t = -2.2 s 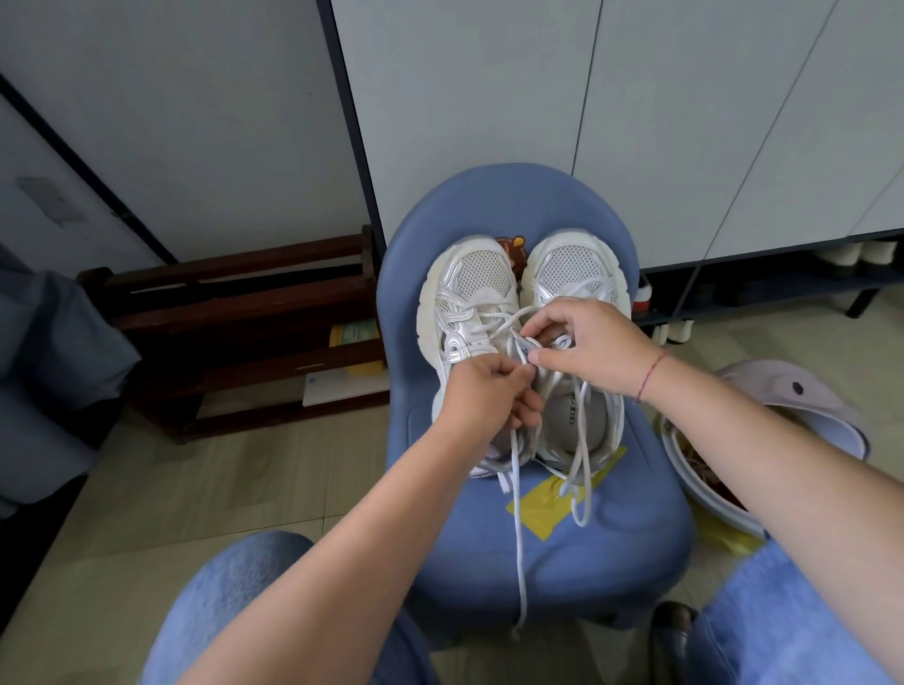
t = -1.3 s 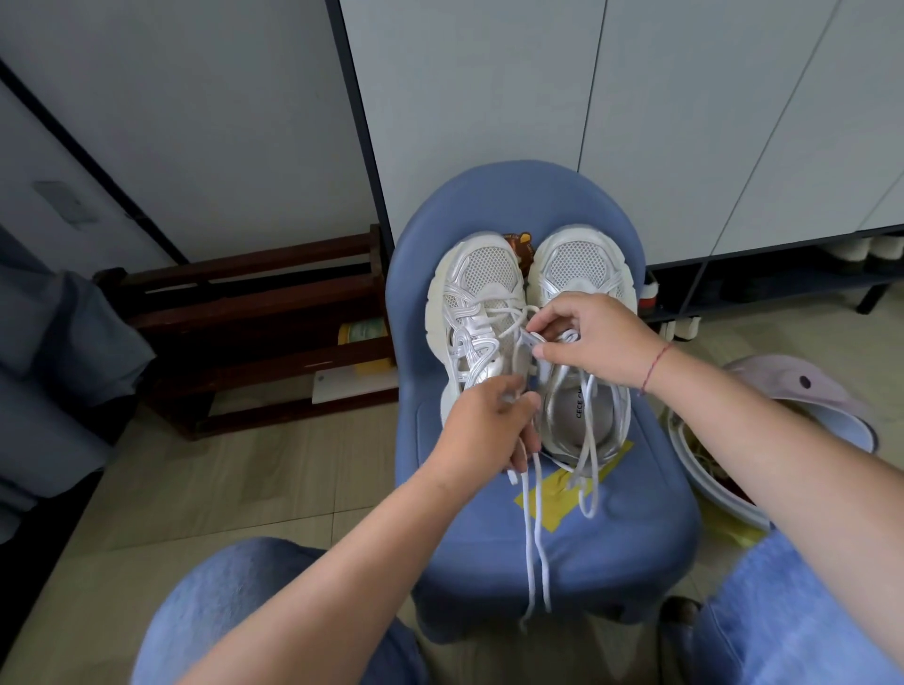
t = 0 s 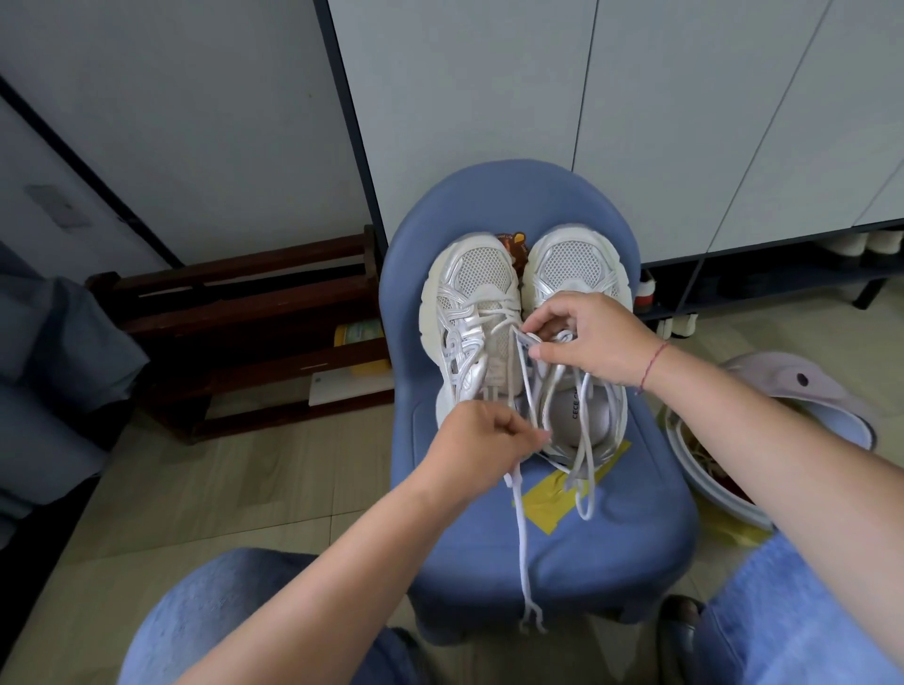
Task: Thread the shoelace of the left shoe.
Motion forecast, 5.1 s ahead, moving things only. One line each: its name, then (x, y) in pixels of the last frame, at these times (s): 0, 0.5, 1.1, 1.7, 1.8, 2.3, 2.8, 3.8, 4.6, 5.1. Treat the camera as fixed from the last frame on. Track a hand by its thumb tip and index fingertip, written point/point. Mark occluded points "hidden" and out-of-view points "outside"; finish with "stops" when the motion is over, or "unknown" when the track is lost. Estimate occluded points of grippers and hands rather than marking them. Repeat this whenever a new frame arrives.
white shoelace: (525, 381) (526, 387) (526, 395) (493, 336) (480, 351) (501, 337) (507, 323) (504, 294) (505, 297) (499, 300)
left hand: (545, 430)/(531, 453) (554, 436)/(538, 466) (522, 398)/(525, 425) (457, 342)/(476, 365) (467, 343)/(481, 367) (468, 339)/(483, 362) (467, 350)/(484, 363) (456, 332)/(454, 338) (489, 332)/(469, 343) (457, 334)/(466, 354)
right hand: (527, 350)/(523, 331) (528, 359)/(507, 334) (530, 391)/(499, 373) (522, 335)/(476, 282) (475, 366)/(450, 333) (538, 308)/(512, 255) (566, 267)/(560, 271) (484, 369)/(457, 344) (480, 357)/(452, 344) (468, 352)/(455, 359)

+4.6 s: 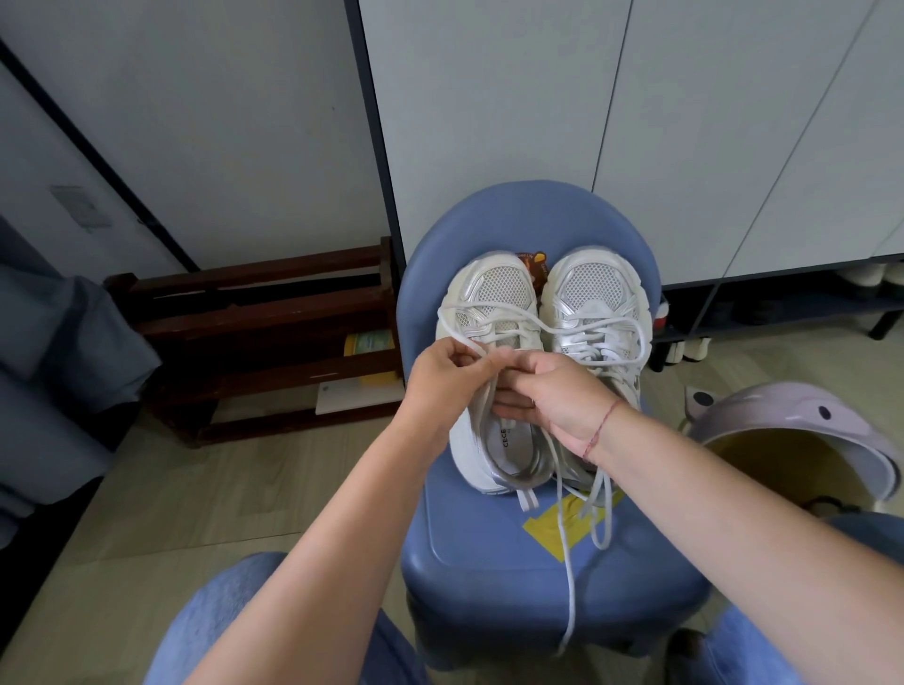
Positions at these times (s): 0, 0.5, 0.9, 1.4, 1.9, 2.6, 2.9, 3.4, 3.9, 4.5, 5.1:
white shoelace: (525, 316) (519, 320) (488, 382) (490, 368) (487, 413) (478, 413) (482, 437) (482, 435) (495, 446) (562, 340) (527, 349)
left hand: (508, 351)/(486, 361) (476, 352)/(483, 372) (470, 352)/(480, 364) (470, 351)/(481, 365) (470, 352)/(481, 363) (471, 350)/(479, 366) (472, 352)/(480, 363) (472, 351)/(480, 364) (480, 352)/(485, 365) (472, 324)/(478, 362) (500, 328)/(498, 365)
right hand: (498, 376)/(472, 362) (486, 370)/(473, 378) (520, 563)/(521, 579) (486, 383)/(486, 406) (488, 566)/(507, 586) (469, 447)/(477, 457) (471, 517)/(487, 542) (482, 393)/(486, 415) (476, 448)/(487, 473) (596, 332)/(598, 353) (545, 342)/(547, 373)

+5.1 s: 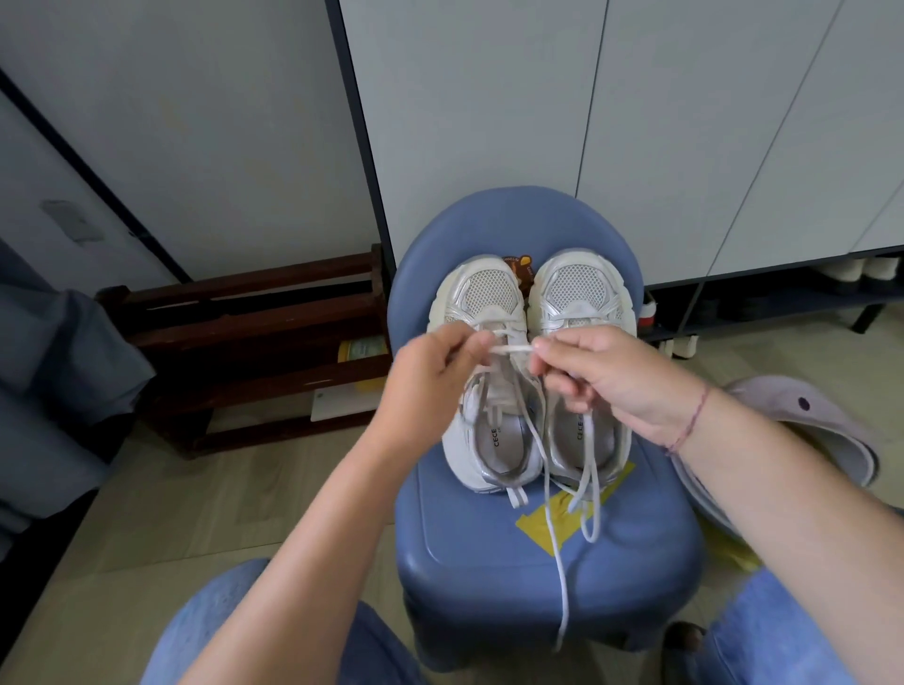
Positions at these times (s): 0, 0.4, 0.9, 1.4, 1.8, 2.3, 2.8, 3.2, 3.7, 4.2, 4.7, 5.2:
white shoelace: (513, 349) (512, 352) (521, 356) (504, 367) (500, 371) (495, 350) (497, 348) (495, 349) (494, 347) (501, 348) (495, 349) (507, 350)
left hand: (486, 330)/(485, 365) (470, 326)/(469, 304) (504, 348)/(507, 369) (497, 362)/(505, 363) (494, 370)/(505, 368) (480, 357)/(488, 354) (478, 357)/(480, 355) (480, 352)/(478, 354) (488, 352)/(490, 353) (482, 357)/(488, 359) (461, 357)/(470, 358) (487, 350)/(490, 352)
right hand: (530, 342)/(532, 372) (532, 341)/(528, 366) (530, 345)/(535, 360) (515, 414)/(513, 418) (495, 394)/(494, 397) (511, 387)/(497, 380) (520, 363)/(492, 363) (522, 370)/(499, 366) (520, 370)/(495, 367) (518, 372)/(494, 372) (516, 375)/(495, 382) (503, 374)/(489, 378)

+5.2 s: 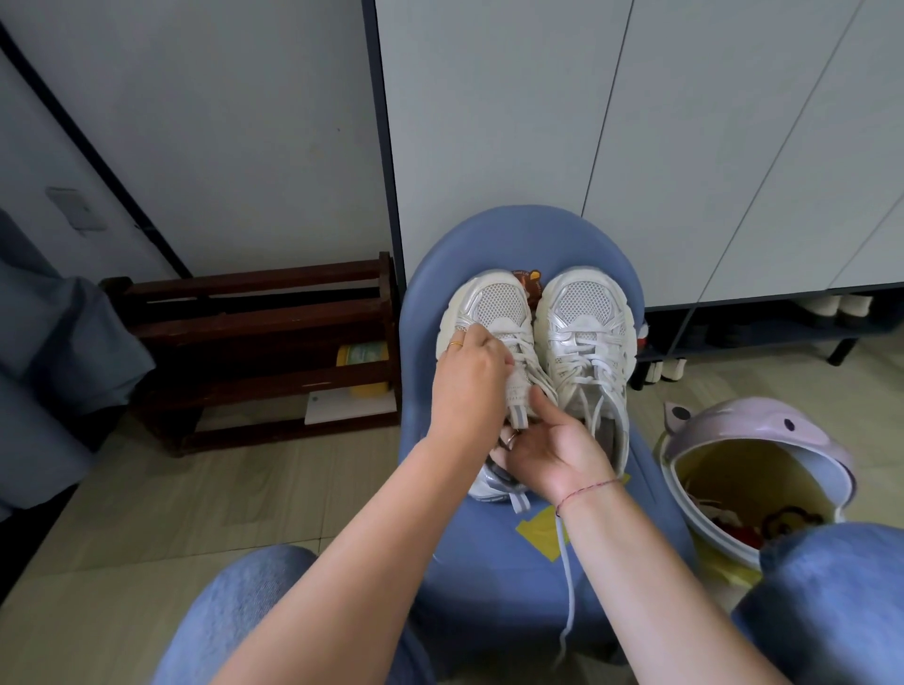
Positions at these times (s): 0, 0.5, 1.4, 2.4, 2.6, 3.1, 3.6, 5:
white shoelace: (517, 357) (508, 354) (508, 355) (505, 360) (507, 357) (502, 359) (509, 363) (535, 363)
left hand: (498, 357)/(501, 359) (485, 366)/(490, 367) (488, 359)/(490, 362) (485, 361)/(491, 357) (490, 364)/(494, 363) (498, 370)/(484, 374) (491, 359)/(533, 388) (493, 356)/(511, 366)
right hand: (514, 380)/(499, 383) (526, 383)/(506, 378) (522, 384)/(504, 383) (525, 382)/(510, 385) (524, 382)/(507, 384) (534, 385)/(509, 392) (546, 407)/(534, 424) (586, 333)/(584, 325)

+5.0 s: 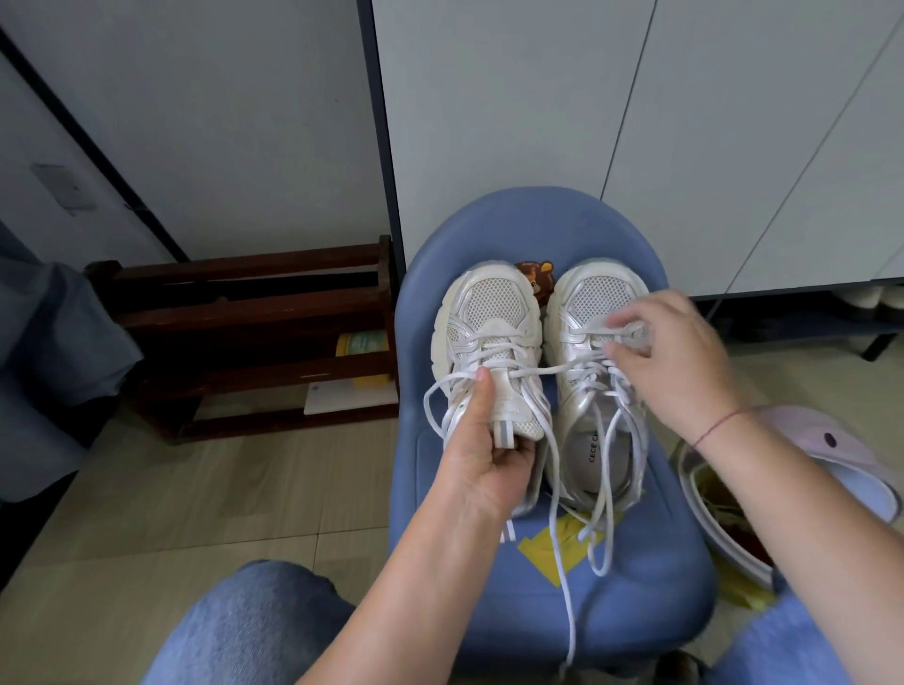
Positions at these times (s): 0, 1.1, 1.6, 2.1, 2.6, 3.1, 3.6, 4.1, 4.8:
white shoelace: (544, 370) (545, 364) (536, 372) (548, 369) (551, 402) (540, 402) (545, 384) (547, 383) (528, 380)
left hand: (496, 362)/(518, 372) (524, 393)/(529, 385) (528, 394)/(538, 386) (534, 396)/(535, 391) (539, 409)/(552, 430) (538, 416)/(553, 451) (523, 404)/(539, 436) (519, 395)/(537, 423) (483, 369)/(512, 390)
right hand: (604, 338)/(602, 328) (609, 333)/(607, 343) (534, 372)/(541, 372) (600, 343)/(599, 334) (537, 442)/(563, 470) (538, 426)/(514, 405) (557, 385)/(534, 356) (572, 380)/(550, 348) (541, 373)/(539, 373)

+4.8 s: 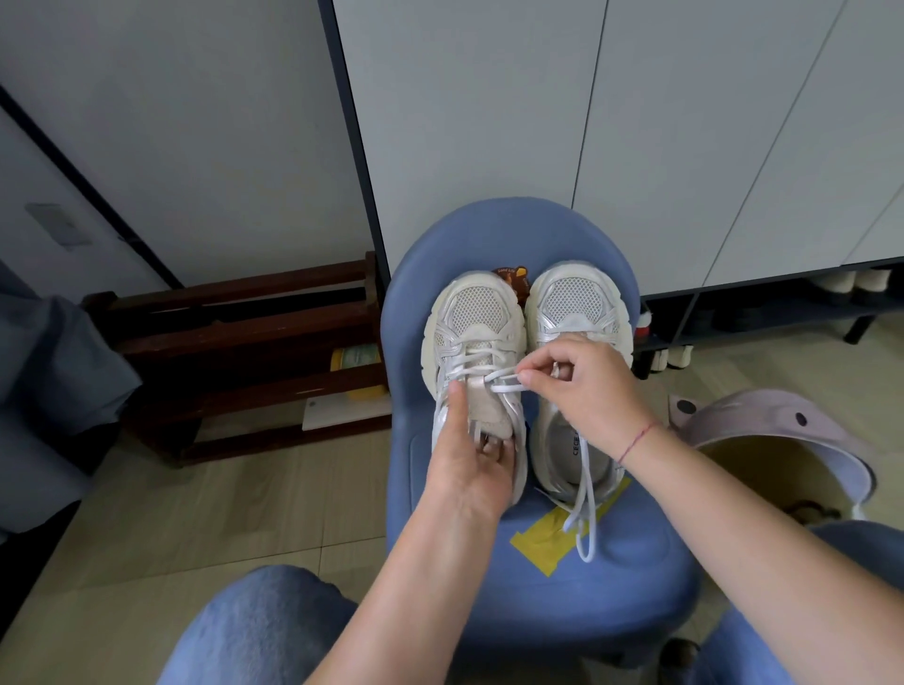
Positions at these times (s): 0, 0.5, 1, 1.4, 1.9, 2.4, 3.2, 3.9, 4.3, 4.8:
white shoelace: (506, 379) (499, 377) (499, 377) (498, 379) (518, 373) (518, 373) (521, 374) (472, 373) (485, 373) (481, 376)
left hand: (463, 371)/(493, 390) (445, 373)/(495, 385) (441, 370)/(499, 383) (446, 374)/(501, 383) (449, 378)/(518, 403) (450, 374)/(434, 436) (479, 374)/(485, 371) (331, 380)/(346, 373) (464, 373)/(464, 359) (447, 373)/(446, 371)
right hand: (518, 371)/(515, 371) (510, 369)/(507, 372) (500, 372)/(490, 368) (494, 370)/(495, 371) (502, 427)/(491, 459) (497, 379)/(485, 394) (505, 383)/(489, 384) (503, 386)/(494, 388) stops

